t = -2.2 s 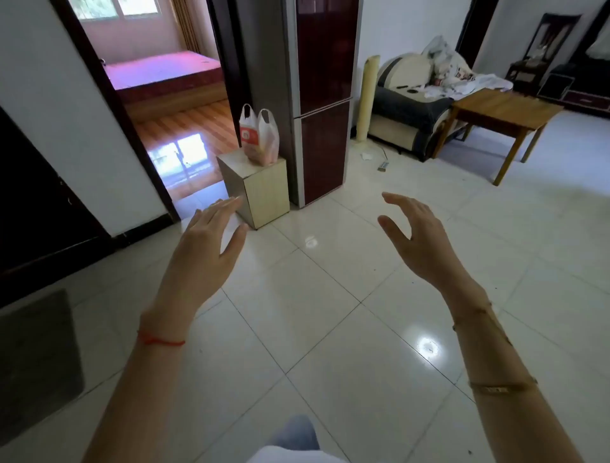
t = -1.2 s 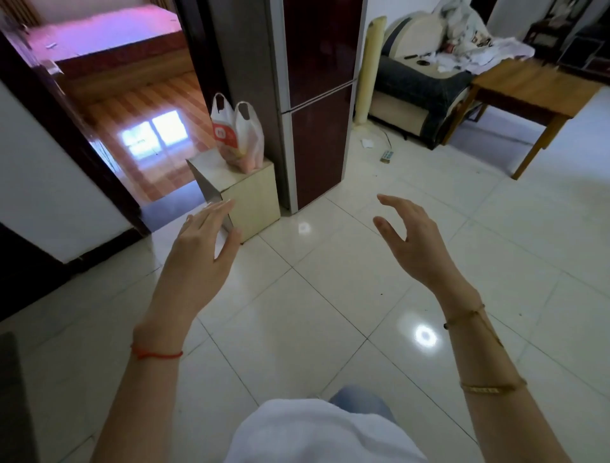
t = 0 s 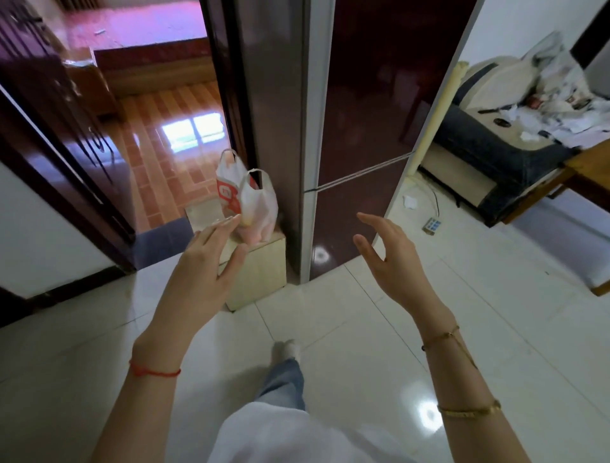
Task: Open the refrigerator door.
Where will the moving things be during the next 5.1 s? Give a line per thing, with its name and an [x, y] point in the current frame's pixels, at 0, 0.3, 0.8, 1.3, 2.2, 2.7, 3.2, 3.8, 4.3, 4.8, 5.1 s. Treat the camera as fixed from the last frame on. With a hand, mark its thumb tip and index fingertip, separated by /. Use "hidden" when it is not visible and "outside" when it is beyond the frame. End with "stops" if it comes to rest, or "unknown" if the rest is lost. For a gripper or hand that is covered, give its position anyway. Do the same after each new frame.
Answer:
upper refrigerator door: [386, 81] [386, 81] [386, 81] [386, 81] [408, 45] [416, 59] [434, 69] [491, 80] [523, 61] [569, 34] [578, 23]
left hand: [244, 248]/[240, 221] [257, 172]/[249, 161] [270, 143]/[266, 127] [303, 119]/[294, 100] [307, 114]/[306, 100] [345, 130]/[348, 123] [370, 95]/[372, 64] [419, 107]/[429, 72] [487, 113]/[509, 87] [577, 116]/[607, 88] outside
right hand: [356, 237]/[359, 215] [338, 171]/[341, 155] [335, 144]/[340, 134] [334, 99]/[342, 76] [316, 86]/[329, 53] [352, 104]/[384, 75] [397, 120]/[430, 83] [482, 136]/[517, 101] [576, 143]/outside outside outside

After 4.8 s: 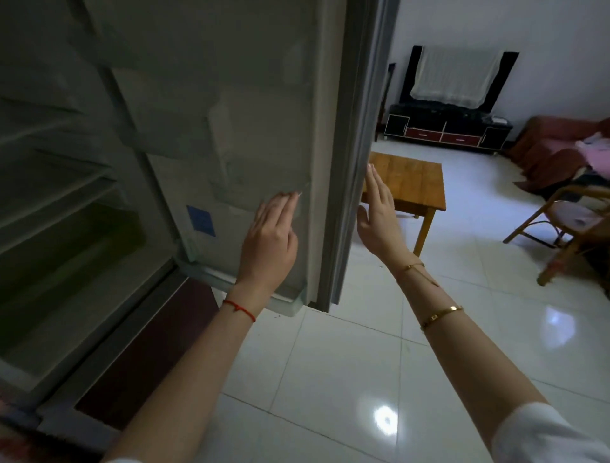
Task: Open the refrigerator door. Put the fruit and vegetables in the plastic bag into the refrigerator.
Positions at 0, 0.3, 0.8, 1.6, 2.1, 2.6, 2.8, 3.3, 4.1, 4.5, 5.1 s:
upper refrigerator door: [243, 134] [266, 113] [270, 97] [276, 97] [278, 97] [301, 106] stops
left hand: [285, 227]/[292, 193] [318, 196]/[320, 164] [332, 160]/[332, 141] [332, 134]/[327, 112] [330, 134]/[324, 112] [330, 149]/[318, 131] [329, 171]/[313, 157] [320, 258]/[297, 251] outside outside outside
right hand: [360, 208]/[370, 167] [369, 179]/[375, 142] [358, 139]/[359, 115] [335, 114]/[332, 98] [333, 115]/[331, 97] [348, 133]/[343, 114] [348, 148]/[340, 130] [329, 202]/[312, 188] [171, 358]/[138, 341] [35, 429]/[2, 413] outside

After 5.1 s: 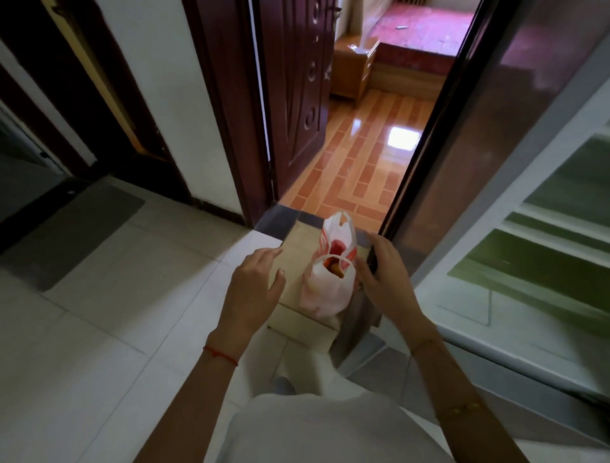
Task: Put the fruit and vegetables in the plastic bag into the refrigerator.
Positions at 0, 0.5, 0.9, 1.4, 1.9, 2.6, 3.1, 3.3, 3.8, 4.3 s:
white plastic bag with red print: [330, 272] [330, 272] [335, 267] [335, 270] [326, 270] [297, 282] [293, 313] [295, 337] [353, 399] [467, 395]
red bell pepper: [336, 249] [336, 249] [336, 249] [336, 244] [338, 243] [324, 282] [318, 327] [314, 362] [380, 452] [451, 421]
green bell pepper: hidden hidden hidden hidden [325, 254] [283, 272] [263, 311] [257, 341] [313, 424] [484, 458]
yellow apple: hidden hidden hidden hidden hidden [275, 258] [259, 292] [256, 318] [319, 396] [483, 426]
orange: hidden hidden hidden hidden hidden [308, 267] [302, 308] [303, 336] [368, 416] [515, 424]
left hand: [281, 269]/[281, 250] [316, 250]/[321, 239] [328, 245]/[325, 259] [338, 238]/[340, 257] [306, 235]/[311, 245] [263, 224]/[264, 212] [240, 254]/[249, 234] [248, 279]/[262, 258] [336, 355]/[359, 324] [545, 360]/[566, 316]
right hand: [354, 254]/[361, 234] [353, 217]/[364, 205] [344, 214]/[354, 204] [338, 219]/[343, 221] [345, 215]/[345, 219] [341, 246]/[339, 233] [345, 309]/[344, 288] [353, 360]/[357, 330] outside/[490, 450] outside

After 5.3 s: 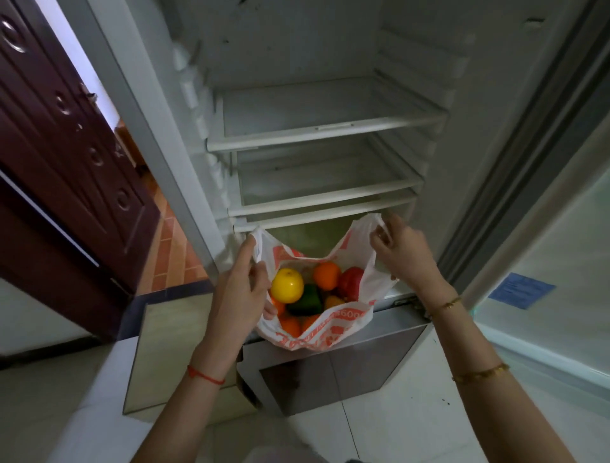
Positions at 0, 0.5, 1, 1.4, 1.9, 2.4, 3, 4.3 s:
white plastic bag with red print: [317, 291] [323, 295] [343, 296] [351, 297] [347, 293] [345, 294] [340, 292] [329, 289]
red bell pepper: [352, 282] [352, 281] [352, 280] [348, 282] [347, 280] [333, 265] [325, 205] [265, 173]
yellow apple: [287, 285] [320, 279] stops
orange: [311, 324] [328, 327] stops
left hand: [262, 263]/[260, 236] [277, 269]/[268, 239] [280, 280]/[270, 249] [291, 279]/[280, 250] [288, 276]/[276, 245] [285, 267]/[272, 237] [279, 256]/[265, 224] [267, 259]/[257, 224]
right hand: [373, 233]/[379, 229] [340, 283]/[341, 280] [388, 346]/[374, 269] [347, 285]/[339, 255] [344, 288]/[351, 254] [328, 257]/[331, 246] [333, 182]/[311, 200] [255, 187]/[273, 165]

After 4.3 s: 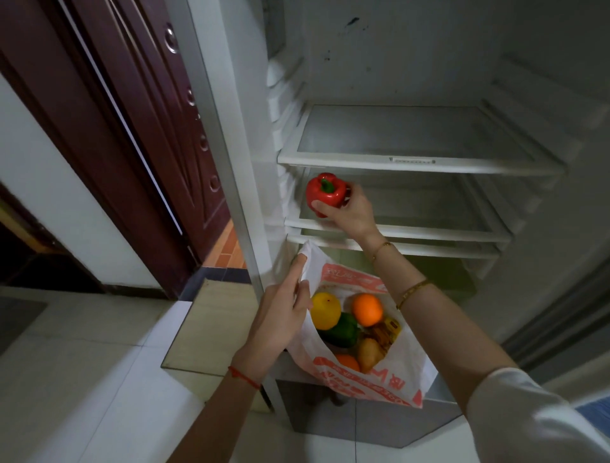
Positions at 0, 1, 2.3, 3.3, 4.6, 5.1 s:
white plastic bag with red print: [357, 332] [369, 340] [368, 336] [368, 335] [365, 338] [371, 333]
green bell pepper: [341, 330] [340, 331] [382, 214] [360, 194] stops
yellow apple: [324, 310] [324, 310] [324, 310] [324, 310] [351, 278] [357, 99]
left hand: [304, 280]/[302, 244] [307, 292]/[305, 260] [315, 277]/[312, 242] [313, 284]/[310, 249] [310, 278]/[309, 243] [312, 270]/[311, 238]
right hand: [314, 205]/[338, 186] [342, 338]/[349, 302] [372, 216]/[403, 185] [381, 243]/[399, 236] [349, 287]/[356, 253] [343, 120]/[378, 85]

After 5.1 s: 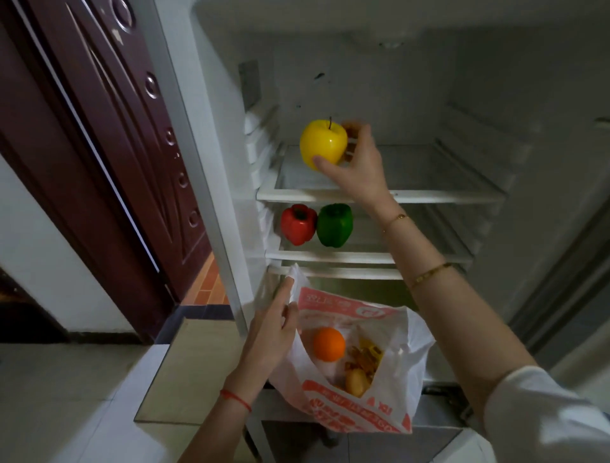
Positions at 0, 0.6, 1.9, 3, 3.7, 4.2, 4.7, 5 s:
yellow apple: [323, 144] [302, 161] stops
orange: [329, 345] [329, 345] [326, 342] [350, 157] [344, 161] stops
orange: [334, 396] [334, 396] [334, 396] [334, 396] [334, 396] [328, 399] [322, 362] [342, 305]
left hand: [293, 300]/[290, 268] [292, 302]/[289, 268] [291, 321]/[291, 288] [291, 296]/[287, 264] [294, 316]/[297, 293] [294, 336]/[296, 300] [293, 320]/[297, 292] [297, 305]/[298, 270]
right hand: [313, 161]/[342, 131] [306, 168]/[331, 140] [319, 348]/[337, 322] [338, 168]/[367, 144] [336, 283]/[339, 289] [326, 397]/[324, 378] [325, 373]/[325, 339] [349, 312]/[347, 288]

